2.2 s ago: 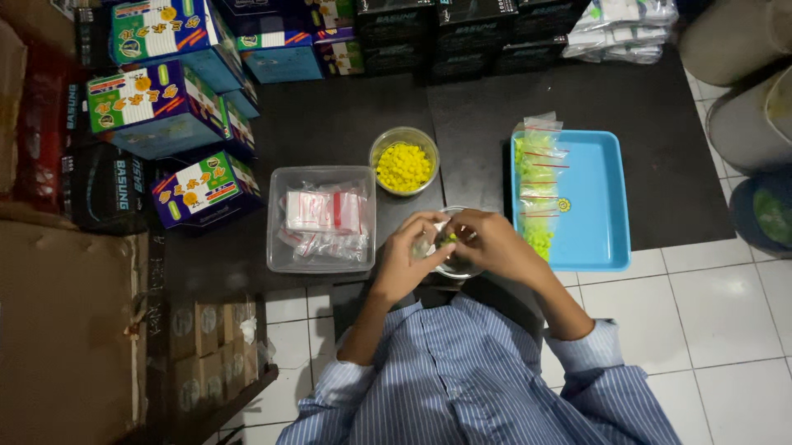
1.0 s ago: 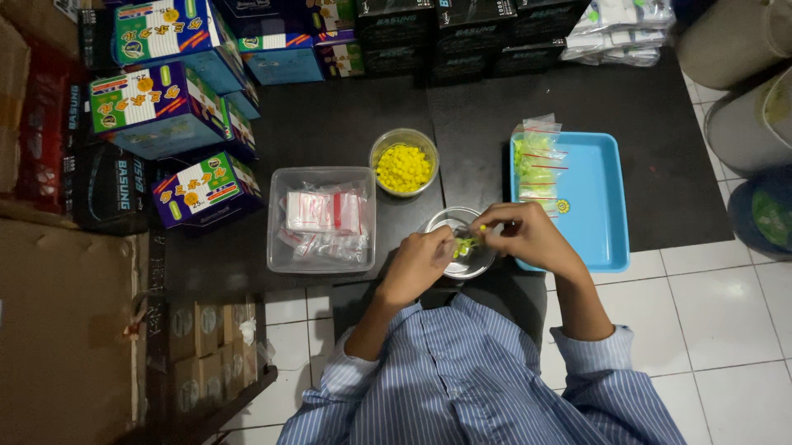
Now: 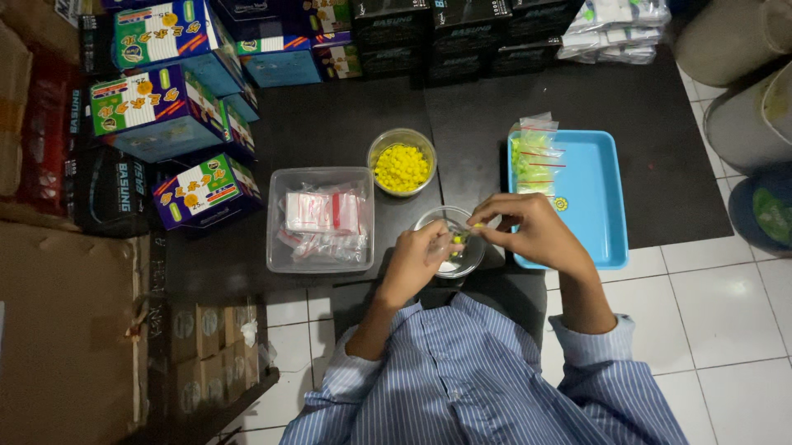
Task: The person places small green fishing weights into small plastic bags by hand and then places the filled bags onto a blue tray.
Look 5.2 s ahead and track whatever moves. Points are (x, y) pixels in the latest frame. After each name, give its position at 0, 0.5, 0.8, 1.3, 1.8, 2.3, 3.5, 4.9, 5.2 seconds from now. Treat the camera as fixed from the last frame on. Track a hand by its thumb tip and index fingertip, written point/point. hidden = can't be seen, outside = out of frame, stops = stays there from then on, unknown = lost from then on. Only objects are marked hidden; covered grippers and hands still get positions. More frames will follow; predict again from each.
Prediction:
small clear plastic bag: (437, 246) (442, 248) (438, 244) (427, 250) (426, 255) (432, 254) (403, 249) (426, 249) (419, 251)
green fishing weight on wire loop: (468, 232) (497, 220) (487, 217) (434, 249) (426, 257) (432, 254) hidden hidden hidden
green fishing weight on wire loop: hidden hidden hidden hidden hidden hidden hidden (452, 236) (472, 228)
left hand: (459, 249)/(445, 246) (447, 253)/(441, 249) (472, 259)/(450, 236) (467, 257)/(448, 248) (451, 263)/(442, 252) (453, 262)/(448, 244) (426, 238)/(432, 244) (450, 252)/(433, 253) (447, 251)/(429, 253)
right hand: (475, 233)/(469, 226) (497, 225)/(489, 217) (489, 219)/(482, 209) (454, 257)/(444, 250) (441, 263)/(436, 261) (436, 261)/(446, 255) (461, 247)/(458, 233) (454, 248)/(452, 236) (471, 238)/(468, 226)

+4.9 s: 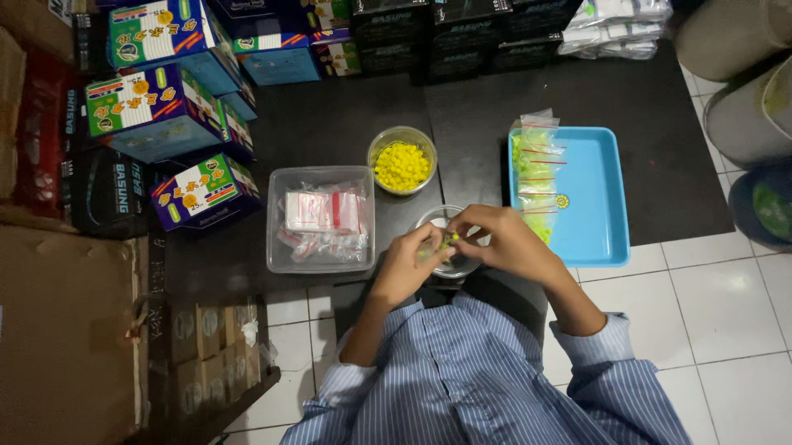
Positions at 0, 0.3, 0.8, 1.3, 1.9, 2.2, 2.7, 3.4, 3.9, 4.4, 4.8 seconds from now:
small clear plastic bag: (427, 248) (420, 251) (425, 250) (430, 259) (441, 264) (442, 262) (435, 262) (405, 251) (425, 251) (426, 249) (431, 252)
green fishing weight on wire loop: (453, 236) (474, 227) (454, 254) (434, 258) hidden hidden hidden hidden hidden hidden hidden
green fishing weight on wire loop: hidden hidden hidden hidden hidden hidden hidden (441, 245) (452, 238) (470, 231) (486, 238)
left hand: (451, 252)/(435, 253) (448, 251)/(430, 253) (460, 258)/(445, 255) (452, 260)/(443, 257) (466, 274)/(458, 255) (465, 279)/(457, 258) (458, 271)/(453, 255) (431, 243)/(418, 248) (441, 249)/(430, 250) (456, 251)/(437, 247) (469, 257)/(446, 254)
right hand: (455, 247)/(454, 236) (473, 237)/(469, 226) (462, 255)/(463, 248) (447, 265)/(456, 272) (447, 278)/(447, 273) (451, 287)/(438, 283) (452, 270)/(443, 265) (445, 250)/(439, 241) (449, 246)/(442, 237) (462, 239)/(456, 227) (473, 247)/(472, 230)

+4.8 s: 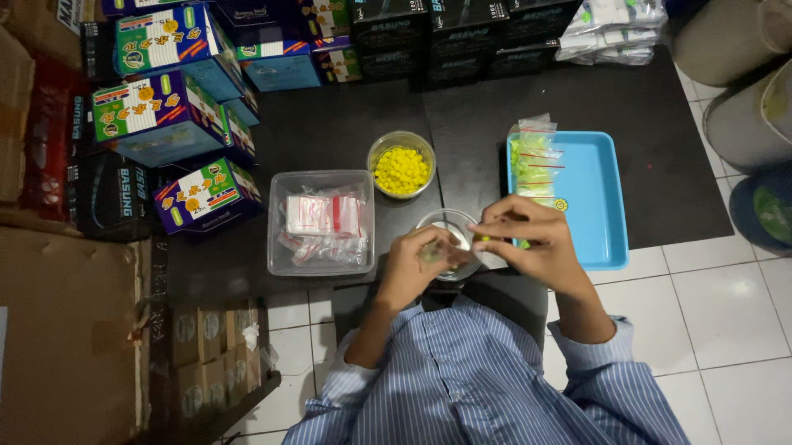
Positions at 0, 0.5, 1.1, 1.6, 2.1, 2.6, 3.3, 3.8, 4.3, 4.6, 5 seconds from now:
small clear plastic bag: (431, 253) (435, 258) (435, 258) (421, 254) (417, 246) (425, 245) (432, 246) (426, 244) (417, 240) (419, 243) (438, 246)
green fishing weight on wire loop: (484, 239) (443, 256) (437, 258) hidden hidden hidden hidden hidden hidden hidden hidden
green fishing weight on wire loop: hidden hidden hidden hidden (440, 263) (447, 242) (461, 235) (442, 238) (459, 234) (483, 222) (495, 219)
left hand: (468, 258)/(445, 255) (456, 269)/(449, 254) (457, 269)/(445, 255) (454, 253)/(442, 243) (445, 243)/(430, 244) (449, 248)/(432, 237) (453, 249)/(440, 242) (447, 243)/(438, 238) (436, 234)/(431, 237) (432, 234)/(426, 241) (466, 253)/(446, 239)
right hand: (471, 248)/(470, 231) (443, 261)/(440, 254) (460, 300)/(445, 257) (456, 234)/(456, 234) (452, 262)/(445, 253) (452, 253)/(454, 246) (475, 243)/(459, 227) (459, 250)/(449, 235) (457, 242)/(450, 241) (484, 224)/(477, 213) (490, 225)/(501, 212)

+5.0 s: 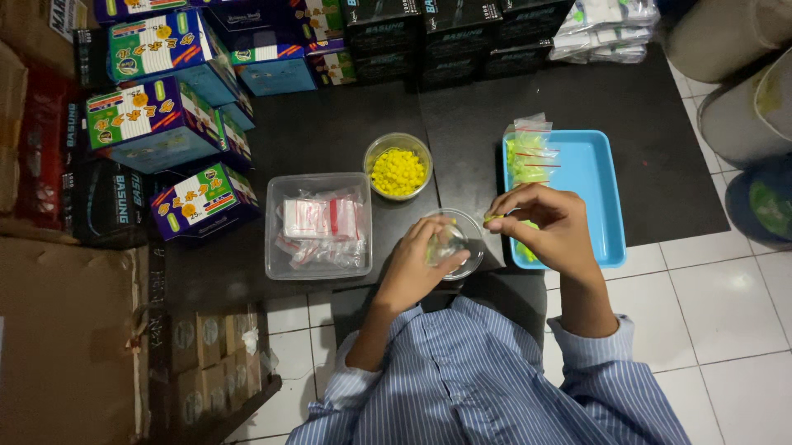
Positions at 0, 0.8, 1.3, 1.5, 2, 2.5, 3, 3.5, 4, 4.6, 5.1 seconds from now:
small clear plastic bag: (436, 247) (433, 257) (436, 261) (442, 255) (439, 258) (406, 245) (407, 246) (429, 244) (425, 242) (422, 252) (427, 252)
green fishing weight on wire loop: (491, 220) (438, 255) hidden hidden hidden hidden hidden hidden hidden hidden hidden
green fishing weight on wire loop: hidden hidden hidden hidden hidden (442, 223) (446, 225) (441, 237) (480, 213) (467, 238) (431, 247)
left hand: (463, 255)/(443, 241) (468, 263)/(455, 258) (459, 267)/(449, 254) (457, 267)/(455, 249) (473, 276)/(455, 255) (431, 242)/(412, 233) (430, 241)/(414, 236) (444, 251)/(431, 244) (446, 244)/(430, 241) (452, 251)/(443, 245) (455, 255)/(444, 245)
right hand: (487, 225)/(497, 213) (438, 258)/(445, 255) (434, 277)/(440, 259) (439, 274)/(435, 267) (427, 289)/(434, 273) (458, 243)/(449, 240) (430, 252)/(430, 247) (449, 238)/(444, 232) (480, 223)/(484, 212) (458, 250)/(471, 242) (434, 255)/(435, 258)

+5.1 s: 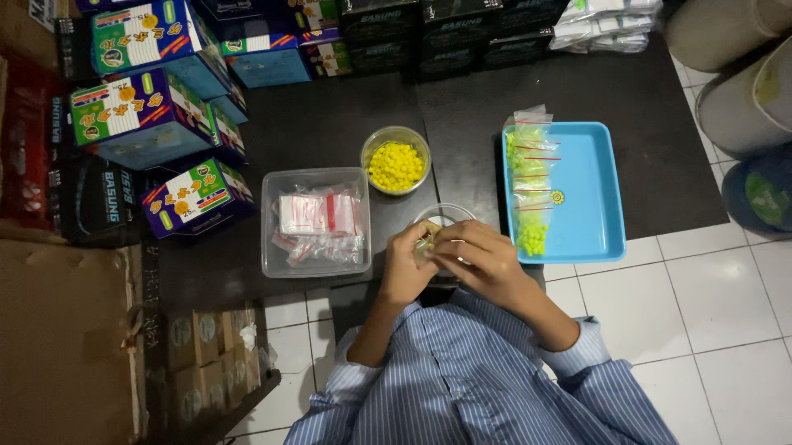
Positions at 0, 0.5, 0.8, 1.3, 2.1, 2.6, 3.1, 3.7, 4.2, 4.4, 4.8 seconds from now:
small clear plastic bag: (424, 247) (422, 245) (396, 242) (401, 243) (416, 239) (421, 238) (430, 246) (435, 246) (436, 251) stops
green fishing weight on wire loop: hidden hidden (427, 253) (426, 259) (450, 230) (466, 230) (460, 234) (456, 237) (444, 251) (436, 252) (433, 255)
left hand: (454, 250)/(442, 241) (446, 252)/(437, 241) (428, 232)/(410, 242) (430, 235)/(416, 244) (448, 240)/(427, 239) (450, 246)/(430, 241) (465, 252)/(445, 244) (471, 252)/(453, 244) (470, 251)/(456, 245) (463, 252)/(457, 245) (463, 256)/(457, 245)
right hand: (433, 252)/(433, 254) (452, 248)/(450, 246) (437, 260)/(437, 249) (432, 252)/(438, 248) (459, 236)/(453, 228) (471, 238)/(467, 225) (465, 239)/(462, 226) (459, 241)/(455, 229) (452, 252)/(451, 254) (452, 249)/(453, 252) (441, 252)/(444, 252)

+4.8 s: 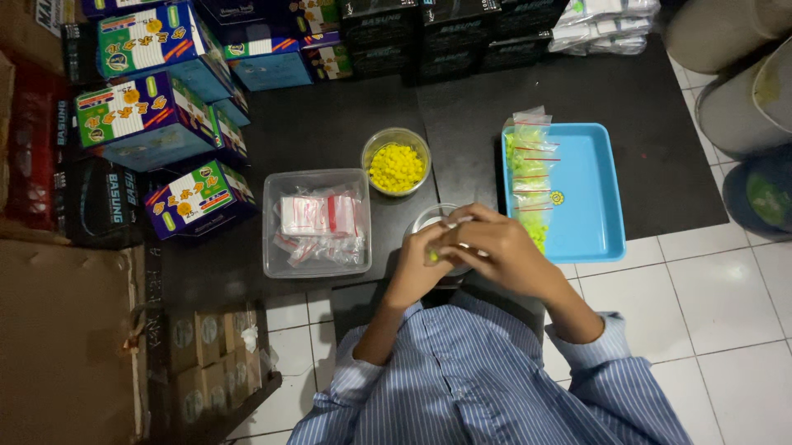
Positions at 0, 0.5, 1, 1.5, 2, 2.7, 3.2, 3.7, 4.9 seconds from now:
small clear plastic bag: (433, 253) (435, 248) (427, 243) (417, 240) (396, 244) (420, 235) (424, 235) (429, 238) (446, 249)
green fishing weight on wire loop: hidden hidden hidden hidden hidden (448, 224) (426, 236) (430, 239) hidden
left hand: (463, 257)/(458, 246) (455, 259)/(453, 242) (451, 247)/(443, 236) (440, 251)/(442, 234) (433, 245)/(411, 242) (444, 226)/(428, 232) (440, 242)/(437, 228) (443, 242)/(437, 232) (473, 262)/(462, 245)
right hand: (441, 253)/(444, 252) (449, 253)/(449, 247) (439, 253)/(439, 253) (444, 242)/(432, 235) (424, 253)/(429, 252) (456, 232)/(453, 231) (432, 249)/(428, 244) (437, 254)/(438, 249) (462, 269)/(436, 274)

